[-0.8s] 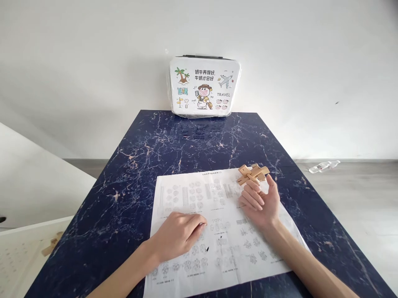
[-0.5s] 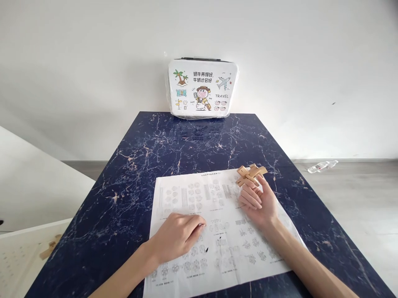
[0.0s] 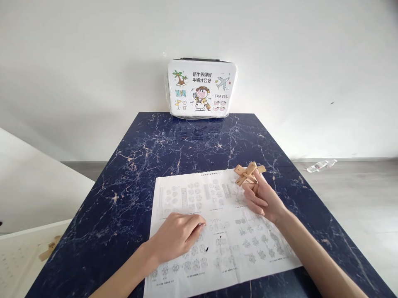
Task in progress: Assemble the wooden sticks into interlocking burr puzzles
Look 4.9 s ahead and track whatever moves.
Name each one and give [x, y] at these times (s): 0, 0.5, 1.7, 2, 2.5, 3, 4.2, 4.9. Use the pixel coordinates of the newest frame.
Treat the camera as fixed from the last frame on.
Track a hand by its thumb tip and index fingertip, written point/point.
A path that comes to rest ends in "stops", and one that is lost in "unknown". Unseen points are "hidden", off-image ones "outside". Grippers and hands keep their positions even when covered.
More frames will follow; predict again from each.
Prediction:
pale wooden burr puzzle: hidden hidden [208, 211] [202, 219] [202, 216] [206, 222] [208, 224] [209, 228]
left hand: [201, 226]/[203, 231] [201, 226]/[203, 232] [208, 236]/[195, 191] [211, 243]/[208, 206] [209, 235]/[207, 203] [209, 247]/[211, 204] [213, 250]/[214, 207] [212, 256]/[216, 208]
right hand: [254, 170]/[256, 197] [277, 165]/[271, 179] [218, 214]/[216, 209] [211, 224]/[210, 219] [211, 227]/[212, 219] [209, 234]/[210, 230] [212, 234]/[218, 239] [215, 234]/[215, 246]

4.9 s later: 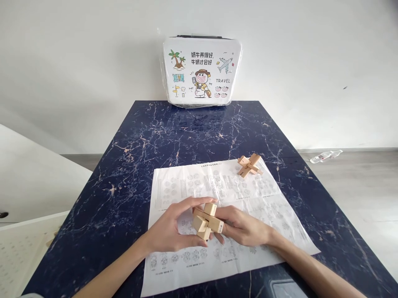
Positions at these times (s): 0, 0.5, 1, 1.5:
pale wooden burr puzzle: [207, 221] [204, 207] [203, 207] [208, 198]
pale notched wooden stick: hidden hidden [200, 207] [171, 177]
left hand: [210, 250]/[214, 201] [212, 237]/[204, 189] [203, 224]/[202, 191] [179, 184]/[167, 171]
right hand: [213, 228]/[213, 239] [211, 214]/[216, 221] [210, 215]/[217, 222] [212, 205]/[215, 214]

